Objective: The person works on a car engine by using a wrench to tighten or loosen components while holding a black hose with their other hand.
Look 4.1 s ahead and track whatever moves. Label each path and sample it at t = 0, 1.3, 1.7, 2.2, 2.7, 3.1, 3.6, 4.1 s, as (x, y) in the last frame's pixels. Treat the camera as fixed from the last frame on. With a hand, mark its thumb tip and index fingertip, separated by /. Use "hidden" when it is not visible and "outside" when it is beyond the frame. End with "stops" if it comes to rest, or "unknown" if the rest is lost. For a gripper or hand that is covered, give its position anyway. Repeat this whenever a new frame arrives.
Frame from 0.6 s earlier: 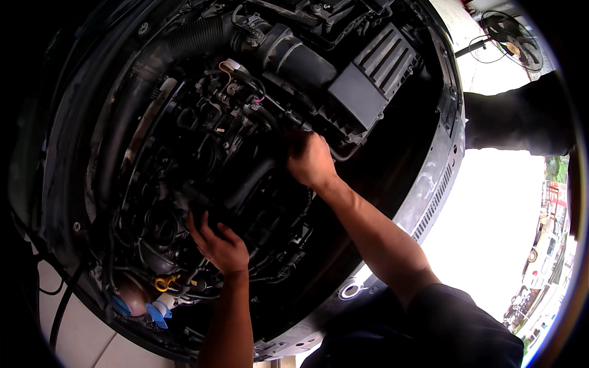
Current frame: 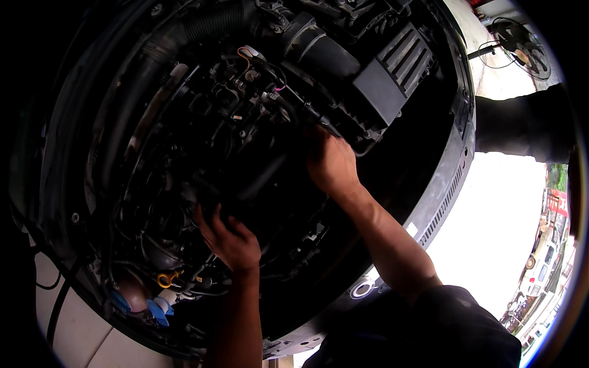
silver open-end wrench: (304, 124) (301, 114) (301, 110) (311, 96) (312, 116) (297, 113) (292, 115) (291, 115)
right hand: (308, 142)/(308, 136) (308, 129)/(310, 126) (309, 132)/(315, 129) (333, 114)/(333, 114) (327, 133)/(334, 131) (302, 132)/(300, 147) (300, 131)/(297, 136) (294, 137)/(300, 135)

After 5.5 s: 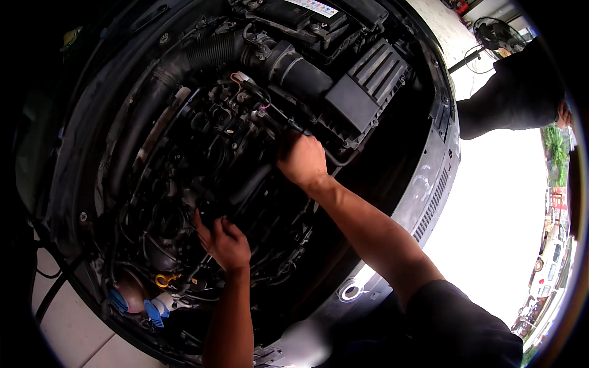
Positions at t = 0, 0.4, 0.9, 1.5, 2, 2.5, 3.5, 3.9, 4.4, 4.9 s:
silver open-end wrench: (280, 132) (282, 131) (281, 130) (282, 133) (293, 104) (296, 107) (303, 142) (362, 266) (338, 286) (337, 289)
left hand: (223, 222)/(221, 218) (225, 221)/(224, 217) (226, 220)/(224, 217) (235, 217)/(226, 209) (236, 211)/(230, 201) (237, 214)/(232, 203) (231, 212)/(226, 200) (254, 245)/(237, 232) (351, 300)/(322, 290) (351, 293)/(332, 292)
right hand: (283, 150)/(286, 148) (293, 141)/(295, 140) (284, 140)/(292, 138) (275, 140)/(284, 130) (298, 104)/(297, 88) (301, 105)/(297, 90) (317, 153)/(322, 147) (388, 266)/(383, 256) (359, 273)/(355, 271) (367, 271)/(362, 269)

